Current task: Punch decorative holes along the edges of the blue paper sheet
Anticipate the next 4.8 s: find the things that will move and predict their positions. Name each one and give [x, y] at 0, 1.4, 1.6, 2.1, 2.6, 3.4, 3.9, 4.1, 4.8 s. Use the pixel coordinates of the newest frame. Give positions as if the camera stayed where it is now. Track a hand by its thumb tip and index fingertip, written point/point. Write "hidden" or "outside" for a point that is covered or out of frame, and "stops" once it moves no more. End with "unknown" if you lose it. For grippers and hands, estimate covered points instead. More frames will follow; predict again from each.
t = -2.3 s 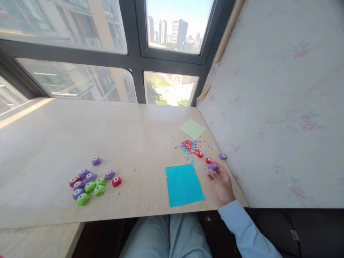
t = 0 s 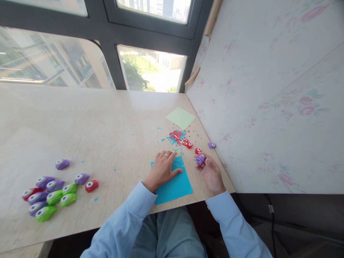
purple paper punch: [200, 160] [191, 163] [191, 162] [190, 162] [188, 165] [187, 166] [186, 166] [187, 166] [189, 165]
left hand: [182, 170]/[178, 155] [182, 170]/[179, 156] [179, 166]/[179, 155] [170, 164]/[176, 154] [170, 163]/[176, 153] [171, 162]/[176, 154] [174, 164]/[177, 156] [179, 166]/[178, 157] [179, 166]/[178, 158]
right hand: [207, 159]/[200, 154] [190, 166]/[190, 159] [190, 166]/[190, 159] [191, 166]/[189, 159] [189, 166]/[187, 160] [189, 166]/[185, 161] [189, 167]/[184, 162] [190, 167]/[186, 161] [192, 166]/[187, 160]

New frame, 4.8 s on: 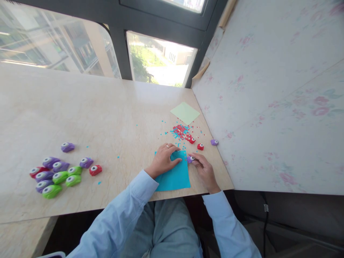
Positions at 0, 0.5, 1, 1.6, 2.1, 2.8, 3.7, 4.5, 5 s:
right hand: [194, 160]/[189, 154] [192, 161]/[187, 156] [191, 160]/[187, 153] [187, 165]/[185, 158] stops

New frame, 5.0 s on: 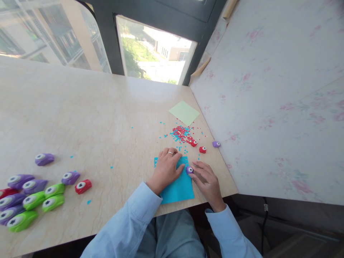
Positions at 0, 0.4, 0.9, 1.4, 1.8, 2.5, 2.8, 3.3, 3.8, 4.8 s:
right hand: [192, 173]/[190, 167] [192, 173]/[190, 167] [193, 173]/[190, 167] [192, 173]/[190, 166] [192, 171]/[191, 163] [192, 173]/[190, 166] [193, 173]/[191, 167] [192, 173]/[191, 165] [195, 166]/[198, 166] [192, 169]/[198, 170]

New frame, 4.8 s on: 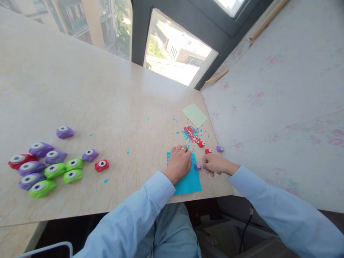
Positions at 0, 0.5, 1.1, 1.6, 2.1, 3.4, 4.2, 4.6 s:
purple paper punch: [197, 166] [197, 167] [198, 167] [202, 167] [205, 168] [153, 156] [149, 165] [149, 164]
left hand: [189, 158]/[190, 158] [189, 158]/[191, 157] [189, 158]/[190, 155] [186, 156]/[189, 156] [187, 158]/[190, 158] [157, 160]/[151, 148] [150, 168]/[148, 158] [182, 190]/[170, 173]
right hand: [198, 166]/[205, 168] [197, 166]/[202, 168] [197, 165]/[204, 168] [202, 169]/[200, 166] [206, 170]/[204, 164] [209, 174]/[205, 169] [204, 175]/[200, 172] [202, 176]/[198, 173]

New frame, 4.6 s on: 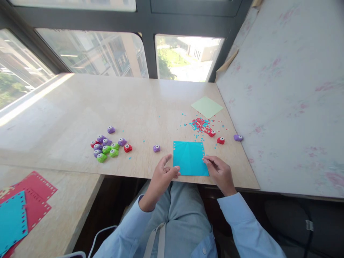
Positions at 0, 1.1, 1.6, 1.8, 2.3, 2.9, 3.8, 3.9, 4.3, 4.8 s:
purple paper punch: [156, 148] [156, 148] [156, 148] [156, 148] [160, 149] [162, 148] stops
blue paper sheet: [190, 158] [189, 158] [189, 161] [188, 160] [181, 158] [181, 153] stops
left hand: [180, 167]/[173, 156] [176, 157]/[177, 155] [175, 158]/[175, 156] [163, 154]/[163, 151] [158, 149]/[163, 146] [161, 149]/[163, 145] [163, 150]/[165, 145] stops
right hand: [206, 160]/[203, 158] [206, 155]/[204, 151] [186, 141]/[183, 142] [185, 142]/[183, 142] [177, 139]/[175, 140] [176, 136]/[174, 137] stops

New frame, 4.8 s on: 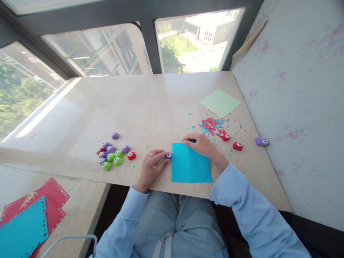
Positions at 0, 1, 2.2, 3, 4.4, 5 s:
left hand: [169, 159]/[170, 153] [169, 160]/[170, 156] [171, 160]/[170, 153] [167, 158]/[169, 153] [160, 156]/[158, 161] [169, 153]/[159, 165]
right hand: [184, 141]/[181, 142] [184, 140]/[182, 141] [179, 147]/[176, 140] [179, 159]/[173, 149] [195, 135]/[194, 135] [192, 135]/[190, 137]

